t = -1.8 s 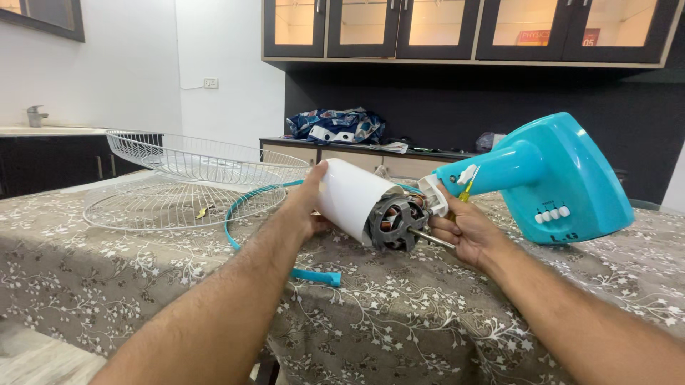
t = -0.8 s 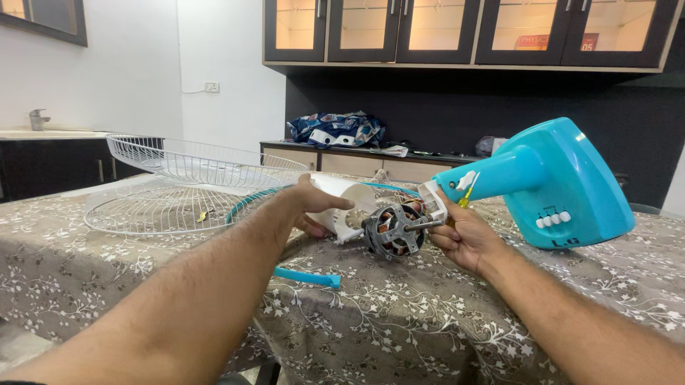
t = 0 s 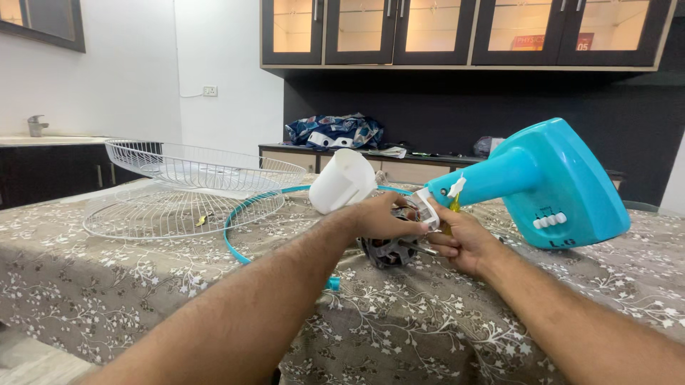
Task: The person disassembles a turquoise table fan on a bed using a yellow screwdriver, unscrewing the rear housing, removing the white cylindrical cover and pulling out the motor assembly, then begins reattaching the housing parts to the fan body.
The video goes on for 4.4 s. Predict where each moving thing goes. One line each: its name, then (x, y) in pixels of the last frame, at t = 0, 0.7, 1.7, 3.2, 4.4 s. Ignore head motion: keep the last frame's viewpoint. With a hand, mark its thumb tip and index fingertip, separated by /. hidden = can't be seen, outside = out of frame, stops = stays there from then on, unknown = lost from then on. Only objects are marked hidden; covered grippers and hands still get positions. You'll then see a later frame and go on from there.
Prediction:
turquoise fan body: (531, 180) (529, 184) (526, 181) (529, 183) (489, 194)
metal fan motor: (389, 242) (383, 242) (384, 240) (370, 220) (378, 240)
yellow screwdriver: (454, 207) (460, 213) (472, 196) (462, 182) (454, 208)
left hand: (426, 234)/(399, 204) (417, 233)/(397, 202) (412, 245)/(389, 220) (394, 194)/(375, 197) (419, 232)/(403, 209)
right hand: (435, 198)/(414, 214) (464, 182)/(445, 203) (451, 178)/(444, 204) (440, 164)/(435, 187) (430, 219)/(426, 224)

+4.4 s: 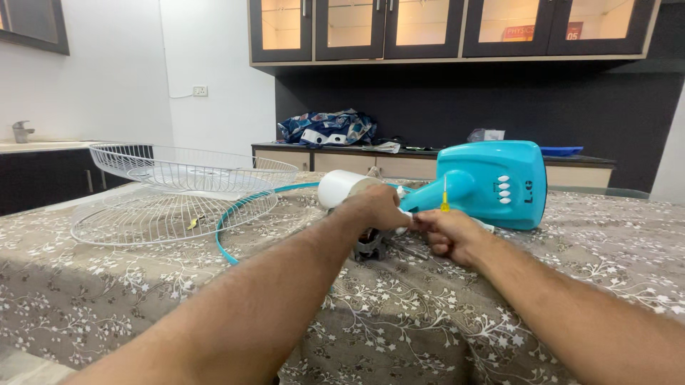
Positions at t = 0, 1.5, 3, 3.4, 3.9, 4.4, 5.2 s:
turquoise fan body: (477, 186) (496, 201) (496, 202) (497, 202) (496, 202) (494, 202) (500, 191)
metal fan motor: (369, 237) (330, 236) (318, 219) stops
yellow screwdriver: (444, 202) (410, 217) (413, 192) (425, 208) (423, 217) (424, 216) (413, 195)
left hand: (410, 228)/(393, 205) (368, 240)/(370, 215) (381, 235)/(374, 218) (383, 235)/(375, 221) (376, 233)/(380, 217) (377, 233)/(384, 218) (374, 250)/(361, 218)
right hand: (421, 214)/(417, 219) (396, 229)/(407, 232) (417, 196)/(412, 215) (418, 191)/(414, 204) (423, 197)/(421, 216) (409, 213)/(405, 227) (400, 158)/(400, 178)

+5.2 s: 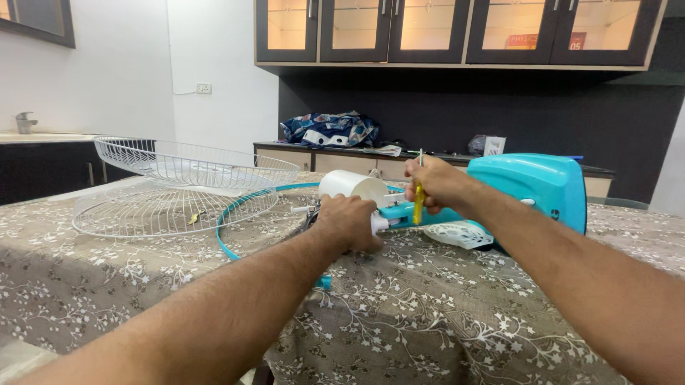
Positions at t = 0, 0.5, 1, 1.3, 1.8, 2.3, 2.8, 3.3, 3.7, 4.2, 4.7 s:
turquoise fan body: (505, 195) (503, 192) (502, 195) (502, 199) (501, 206) (496, 203) (497, 204) (487, 202) stops
metal fan motor: (320, 218) (317, 215) (317, 215) (318, 216) (317, 217) (324, 225) (324, 226) (332, 238) (331, 239) (315, 218) (313, 219)
yellow screwdriver: (418, 197) (387, 195) (391, 205) (414, 206) (408, 234) (435, 261) (433, 262) (435, 265) (434, 266) (430, 265) (425, 267)
left hand: (377, 250)/(365, 218) (375, 245)/(361, 225) (375, 244)/(362, 224) (378, 243)/(364, 220) (376, 241)/(369, 213) (377, 241)/(369, 217) (376, 238)/(366, 215) (375, 230)/(366, 215) (374, 233)/(365, 216) (377, 227)/(376, 217) (372, 226)/(370, 216)
right hand: (406, 159)/(405, 179) (377, 163)/(382, 185) (383, 178)/(388, 197) (406, 181)/(410, 202) (413, 210)/(402, 221) (405, 228)/(389, 220) (403, 230)/(386, 224) (401, 227)/(385, 217) (398, 234)/(381, 221) (395, 232)/(382, 219) (391, 235)/(377, 220)

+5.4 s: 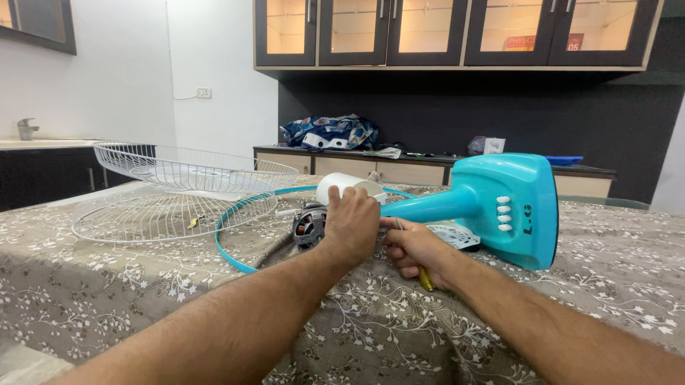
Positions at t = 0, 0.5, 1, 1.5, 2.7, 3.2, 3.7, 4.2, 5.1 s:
metal fan motor: (311, 227) (312, 225) (309, 220) (312, 219) (306, 226) (321, 237) (306, 228) stops
yellow screwdriver: (422, 273) (422, 273) (421, 273) (420, 242) (419, 210) (418, 201) (392, 221) (382, 232) (397, 217)
left hand: (364, 237)/(363, 219) (368, 231)/(369, 218) (370, 228)/(378, 224) (375, 230)/(376, 224) (369, 244)/(364, 223) (377, 243)/(379, 230) (375, 243)/(360, 212) (367, 245)/(359, 223) (373, 239)/(363, 228)
right hand: (387, 240)/(374, 223) (389, 237)/(375, 227) (388, 240)/(375, 226) (432, 196)/(406, 217) (421, 149)/(405, 186) (442, 183)/(426, 198) (400, 223)/(385, 219) (385, 224)/(395, 235) (390, 221)/(414, 234)

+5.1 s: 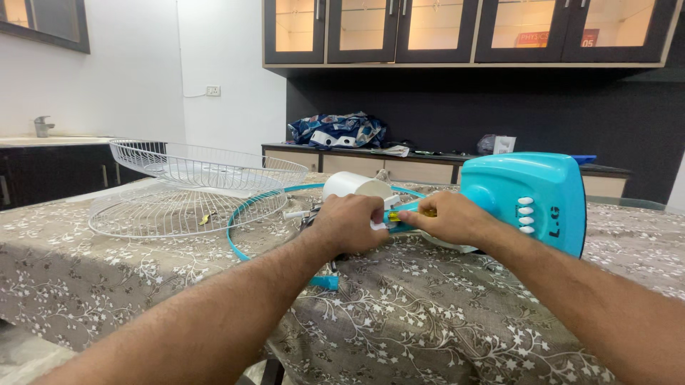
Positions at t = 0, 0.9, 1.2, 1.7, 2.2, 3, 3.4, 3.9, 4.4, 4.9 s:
yellow screwdriver: (407, 215) (399, 224) (397, 210) (394, 223) (390, 235) (405, 224) (402, 214) (405, 220) (414, 220) (418, 211)
right hand: (400, 218)/(425, 232) (390, 219)/(428, 247) (395, 200)/(425, 238) (392, 214)/(427, 245) (388, 227)/(426, 255) (390, 240)/(397, 242) (387, 229)/(394, 238) (390, 229)/(399, 233) (398, 230)/(405, 232) (401, 225)/(400, 229)

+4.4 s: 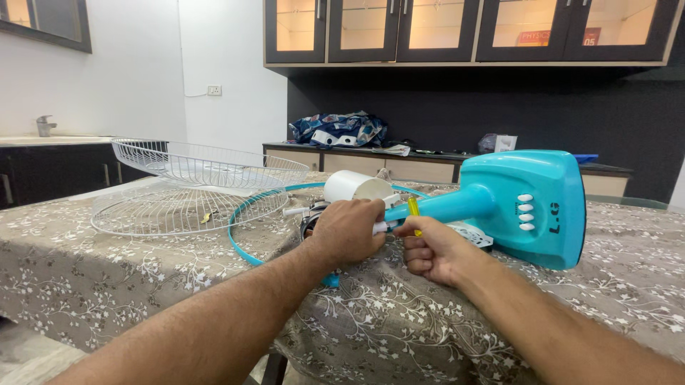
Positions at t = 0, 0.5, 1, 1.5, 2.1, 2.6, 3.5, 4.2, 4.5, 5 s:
metal fan motor: (314, 224) (312, 223) (312, 223) (313, 223) (314, 223) (312, 223) (331, 240) stops
yellow screwdriver: (415, 219) (420, 211) (407, 215) (408, 214) (409, 214) (406, 220) (401, 221) stops
right hand: (400, 230)/(407, 232) (403, 225)/(402, 229) (391, 231)/(394, 236) (395, 228)/(401, 233) (394, 229)/(401, 229) (393, 235)/(393, 230) (393, 244)/(383, 226) stops

